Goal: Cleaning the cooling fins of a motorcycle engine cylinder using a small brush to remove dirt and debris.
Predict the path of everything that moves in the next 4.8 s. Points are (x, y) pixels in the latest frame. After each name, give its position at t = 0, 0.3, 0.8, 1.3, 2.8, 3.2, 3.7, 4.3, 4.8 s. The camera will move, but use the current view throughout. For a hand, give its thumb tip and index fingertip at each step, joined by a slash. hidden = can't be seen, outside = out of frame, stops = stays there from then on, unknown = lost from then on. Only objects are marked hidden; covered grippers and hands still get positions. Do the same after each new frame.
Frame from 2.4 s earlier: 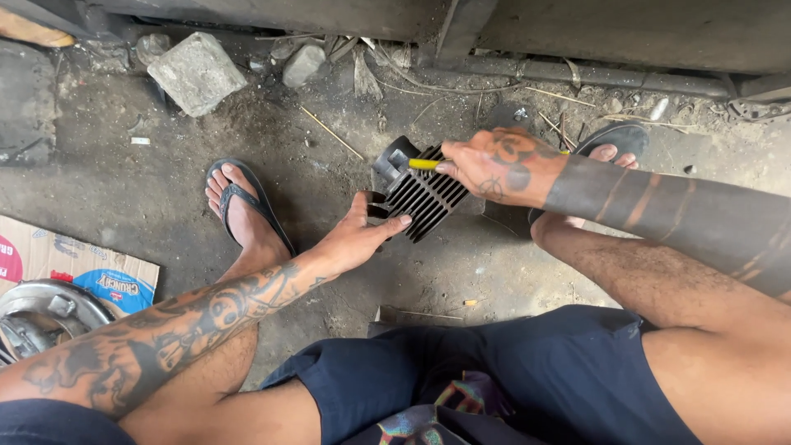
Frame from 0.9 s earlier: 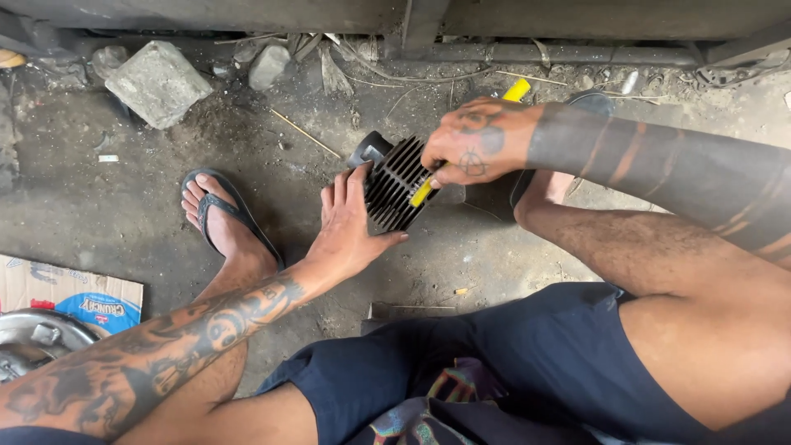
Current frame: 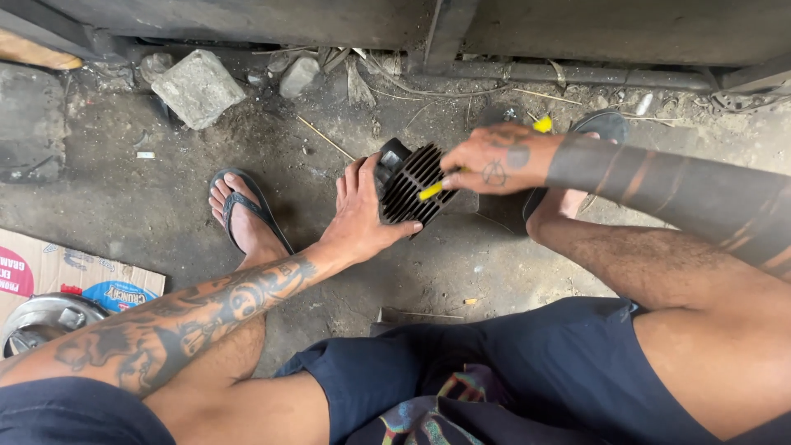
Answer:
small yellow wire brush: (484, 158) (481, 138) (474, 124) (440, 140) (480, 107) (482, 111) (479, 115) (473, 130) (445, 155)
left hand: (419, 226)/(380, 150) (418, 229)/(378, 156) (359, 155)/(340, 129) (344, 155)/(361, 133) (386, 187)/(391, 180) (384, 183)/(389, 180) (387, 184)/(390, 177) (377, 159)/(381, 140) (380, 167)/(384, 154)
right hand: (453, 179)/(445, 176) (459, 167)/(455, 160) (436, 146)/(458, 143) (417, 166)/(421, 163) (469, 110)/(484, 113) (470, 113)/(484, 116) (467, 118)/(485, 123) (462, 156)/(480, 139) (431, 209)/(457, 151)

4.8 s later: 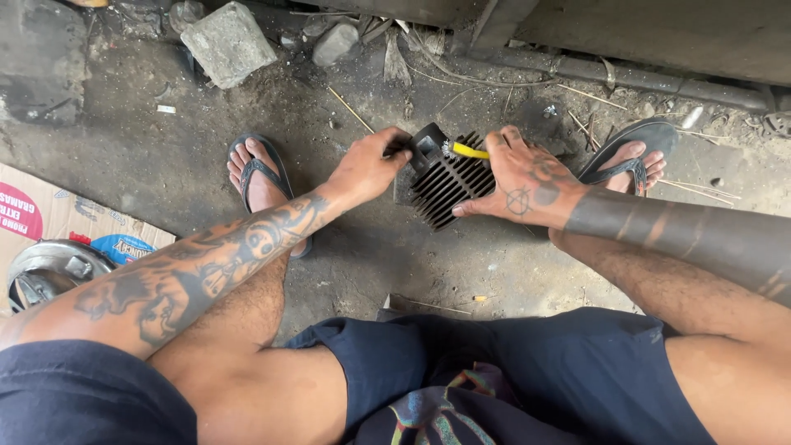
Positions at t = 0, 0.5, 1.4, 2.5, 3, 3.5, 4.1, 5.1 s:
finned metal engine cylinder: (447, 179) (445, 172) (448, 173) (437, 165) stops
small yellow wire brush: (480, 153) (495, 90) (563, 139) (476, 89) (482, 93) (467, 95) (497, 76) (550, 99)
left hand: (410, 157)/(415, 144) (414, 184)/(395, 143) (396, 196)/(390, 148) (405, 224)/(387, 175) (400, 227)/(384, 178) (408, 220)/(388, 181) (406, 230)/(379, 151) (395, 221)/(365, 151)
right hand: (458, 207)/(491, 151) (477, 129)/(510, 103) (566, 172)/(587, 166) (447, 137)/(444, 123) (453, 134)/(446, 116) (435, 137)/(444, 130) (458, 125)/(452, 112) (543, 101)/(558, 104)

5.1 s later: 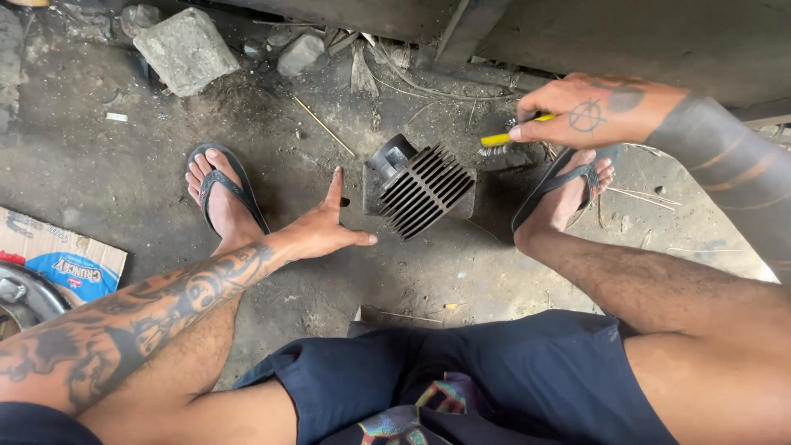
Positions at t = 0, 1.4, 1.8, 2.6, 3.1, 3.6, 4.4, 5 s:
small yellow wire brush: (525, 129) (496, 98) (462, 139) (489, 107) (472, 92) (458, 119) (481, 101) (487, 107)
left hand: (370, 241)/(337, 166) (405, 247)/(371, 159) (418, 252)/(383, 166) (407, 250)/(390, 172) (423, 244)/(378, 182) (425, 251)/(384, 188) stops
right hand: (519, 132)/(532, 133) (458, 150)/(463, 142) (438, 173)/(441, 170) (469, 120)/(467, 123) (441, 128)/(446, 127) (429, 148)/(434, 146) (457, 138)/(460, 128) (462, 133)/(459, 127)

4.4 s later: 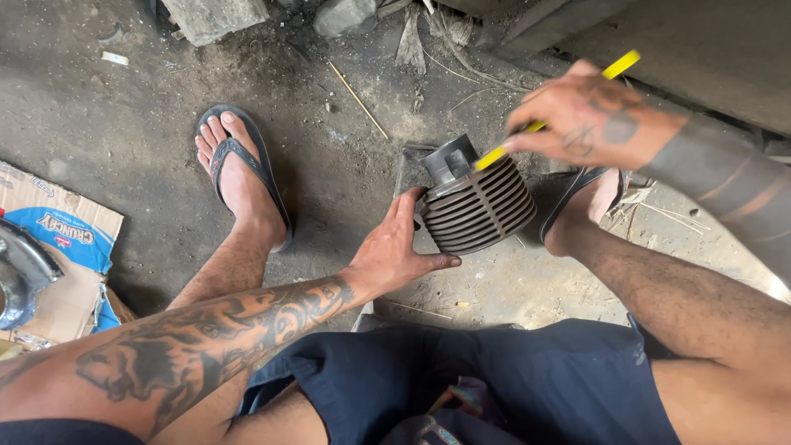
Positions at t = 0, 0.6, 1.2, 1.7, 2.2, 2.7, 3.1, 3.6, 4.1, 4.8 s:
finned metal engine cylinder: (475, 201) (477, 204) (477, 202) (478, 201) (478, 202) (467, 216) (467, 207) (462, 219) (457, 227) (480, 203)
small yellow wire brush: (552, 112) (559, 121) (542, 133) (554, 117) (531, 119) (490, 150) (503, 130) (483, 156) (489, 156) (600, 132)
left hand: (454, 264)/(420, 187) (456, 265)/(423, 189) (454, 265)/(421, 188) (456, 264)/(423, 187) (456, 263)/(425, 187) (458, 264)/(426, 188) (459, 262)/(426, 185) (459, 262)/(425, 188) (459, 264)/(423, 187) (435, 175)/(471, 123)
right hand: (516, 148)/(520, 136) (524, 145)/(520, 135) (520, 153)/(514, 147) (520, 146)/(518, 144) (487, 161)/(488, 153) (460, 182)/(464, 177) (463, 192)/(451, 168) (445, 194)/(462, 189) (446, 193)/(459, 200) (592, 136)/(595, 136)

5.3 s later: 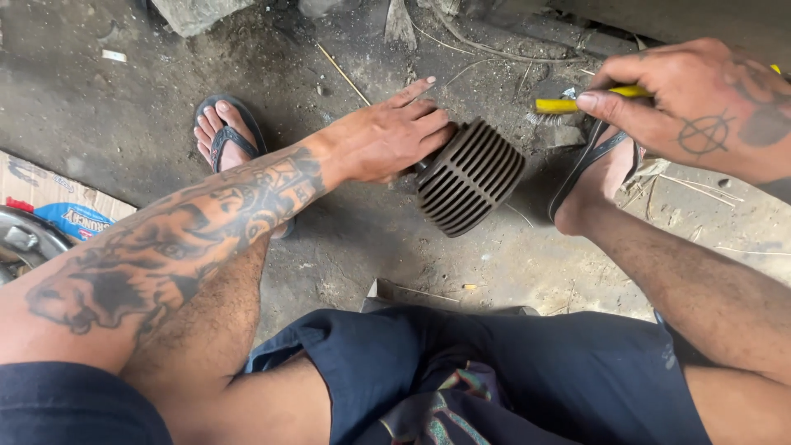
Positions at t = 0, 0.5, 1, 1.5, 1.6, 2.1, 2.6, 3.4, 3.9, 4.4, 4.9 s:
finned metal engine cylinder: (467, 177) (463, 173) (450, 176) (462, 178) (468, 171) (482, 167) (461, 191) (462, 185) (453, 174) (470, 172) (487, 182)
small yellow wire brush: (612, 98) (622, 113) (517, 145) (504, 143) (513, 132) (521, 130) (471, 136) (524, 96) (626, 116) outside (586, 250)
left hand: (401, 155)/(446, 126) (419, 206)/(415, 152) (427, 227)/(402, 168) (422, 210)/(453, 118) (430, 209)/(456, 106) (445, 206)/(480, 101) (438, 225)/(424, 151) (443, 229)/(436, 159) (464, 215)/(427, 174) (470, 213)/(413, 145) (505, 166)/(467, 110)
right hand: (599, 105)/(604, 103) (614, 115)/(618, 114) (500, 213)/(521, 154) (511, 221)/(511, 156) (525, 205)/(519, 146) (540, 198)/(524, 144) (520, 187)/(499, 146) (534, 160)/(558, 129) (617, 172)/(657, 147) (776, 289)/(775, 213) (579, 283)/(586, 226)

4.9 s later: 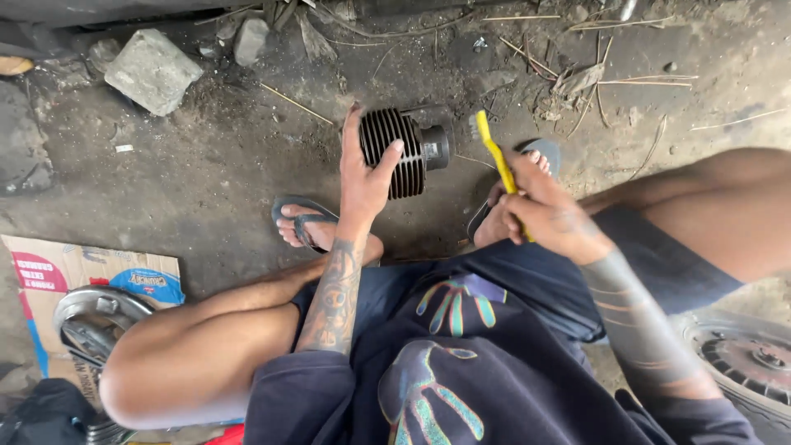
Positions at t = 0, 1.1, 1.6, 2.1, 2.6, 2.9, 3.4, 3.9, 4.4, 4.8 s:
small yellow wire brush: (504, 171) (420, 135) (428, 151) (419, 127) (430, 157) (419, 144) (421, 156) (422, 153) (426, 155) (440, 143)
left hand: (401, 135)/(360, 103) (401, 150)/(366, 112) (402, 151)/(368, 115) (398, 149)/(364, 115) stops
right hand: (507, 202)/(500, 150) (432, 164)/(428, 125) (447, 176)/(435, 132) (434, 168)/(428, 119) (445, 177)/(433, 145) (437, 174)/(426, 135) (444, 187)/(433, 144) (442, 186)/(428, 135) (451, 190)/(438, 142) (456, 158)/(445, 124)

